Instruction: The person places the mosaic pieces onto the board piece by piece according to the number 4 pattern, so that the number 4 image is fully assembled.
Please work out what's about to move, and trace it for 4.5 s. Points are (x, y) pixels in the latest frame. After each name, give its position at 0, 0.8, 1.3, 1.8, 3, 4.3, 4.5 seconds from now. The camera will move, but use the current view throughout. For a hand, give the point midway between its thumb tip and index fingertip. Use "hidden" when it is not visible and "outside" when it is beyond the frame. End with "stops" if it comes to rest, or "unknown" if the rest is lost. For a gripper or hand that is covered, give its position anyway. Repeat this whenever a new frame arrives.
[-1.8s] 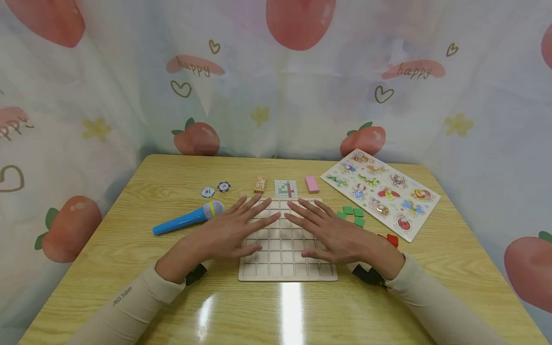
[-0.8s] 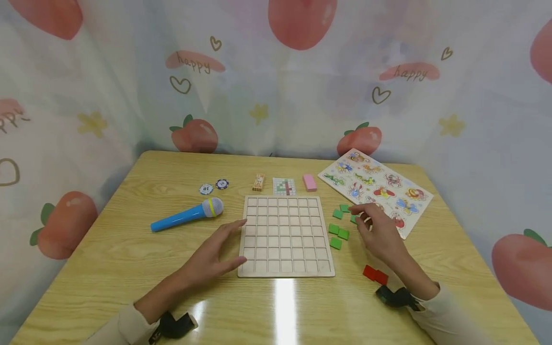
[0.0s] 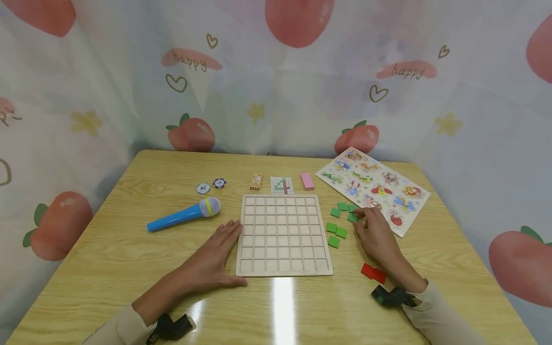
green square tile: (353, 218) (294, 203) (290, 200) stops
green square tile: (352, 208) (352, 208) (352, 208) hidden (353, 210) (280, 210) (279, 209)
right hand: (358, 219) (296, 203) (291, 201) (321, 205) (355, 211) (279, 212) (279, 212)

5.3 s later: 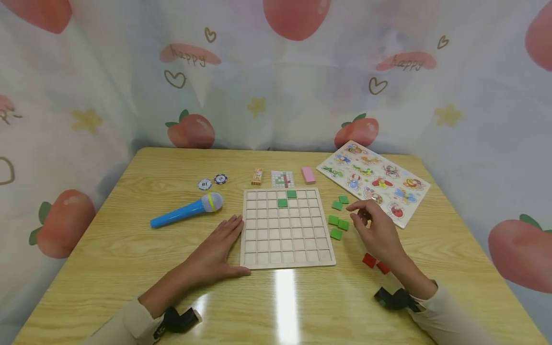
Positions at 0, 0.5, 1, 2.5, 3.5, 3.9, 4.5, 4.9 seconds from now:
light green square tile: (343, 224) (343, 224) (345, 223) (272, 213) stops
right hand: (352, 213) (349, 227) (348, 227) (274, 215) (344, 221) (341, 223) stops

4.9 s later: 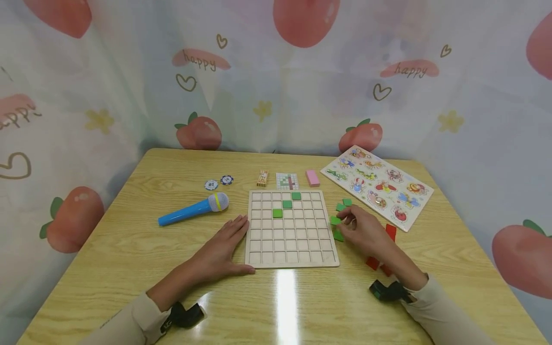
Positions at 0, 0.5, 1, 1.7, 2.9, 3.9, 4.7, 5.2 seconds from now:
light green square tile: (336, 220) (284, 220) (267, 223) stops
green square tile: (340, 207) (340, 207) (340, 207) (340, 207) (340, 207) (339, 207) (272, 233) (266, 234)
right hand: (339, 223) (288, 225) (268, 228) (333, 190) (343, 207) (341, 208) (273, 235) (269, 238)

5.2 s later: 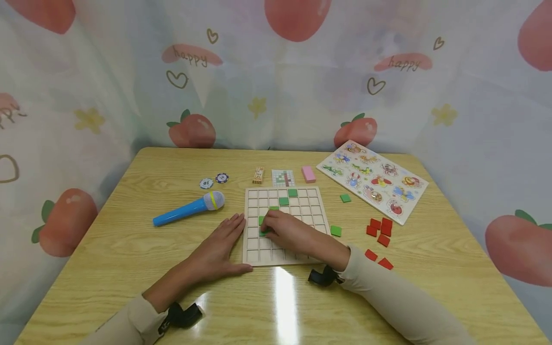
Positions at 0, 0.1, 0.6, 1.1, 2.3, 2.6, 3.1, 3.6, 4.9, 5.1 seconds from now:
light green square tile: (336, 231) (336, 231) (336, 231) (336, 231) (290, 222) (275, 228) stops
right hand: (266, 236) (270, 236) (342, 219) (346, 232) (294, 223) (279, 228) (280, 231) (295, 211) (350, 196) (350, 198)

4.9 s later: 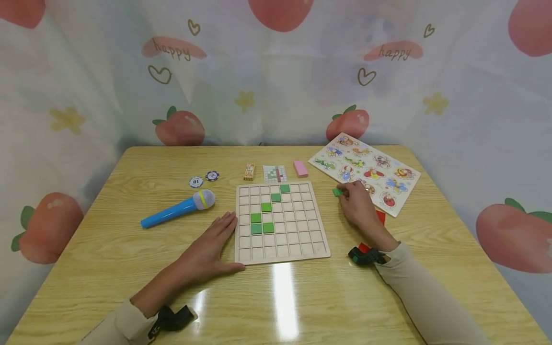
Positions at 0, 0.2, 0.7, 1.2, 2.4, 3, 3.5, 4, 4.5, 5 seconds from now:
green square tile: (337, 193) (336, 192) (325, 189) (297, 207) (279, 226) stops
red square tile: (381, 216) (381, 216) (381, 216) (381, 216) (381, 216) (381, 216) (381, 216) (380, 217) (384, 217) (339, 196)
right hand: (342, 191) (342, 192) (331, 193) (301, 211) (307, 217) (396, 210) (387, 219) (388, 221) (391, 221) (345, 201)

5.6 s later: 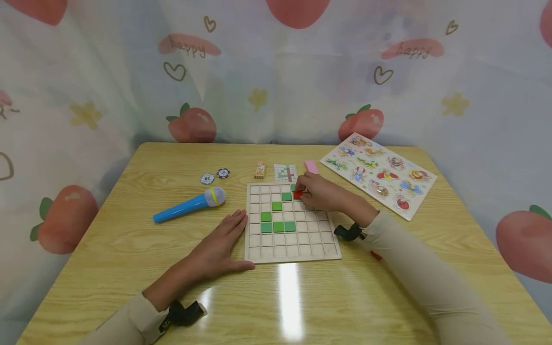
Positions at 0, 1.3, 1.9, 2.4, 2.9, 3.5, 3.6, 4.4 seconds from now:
red square tile: (376, 255) (376, 255) (376, 255) (376, 255) (374, 251) (371, 239) (368, 240) (338, 213)
right hand: (300, 196) (314, 194) (389, 226) (381, 247) (377, 253) (376, 244) (375, 244) (346, 219)

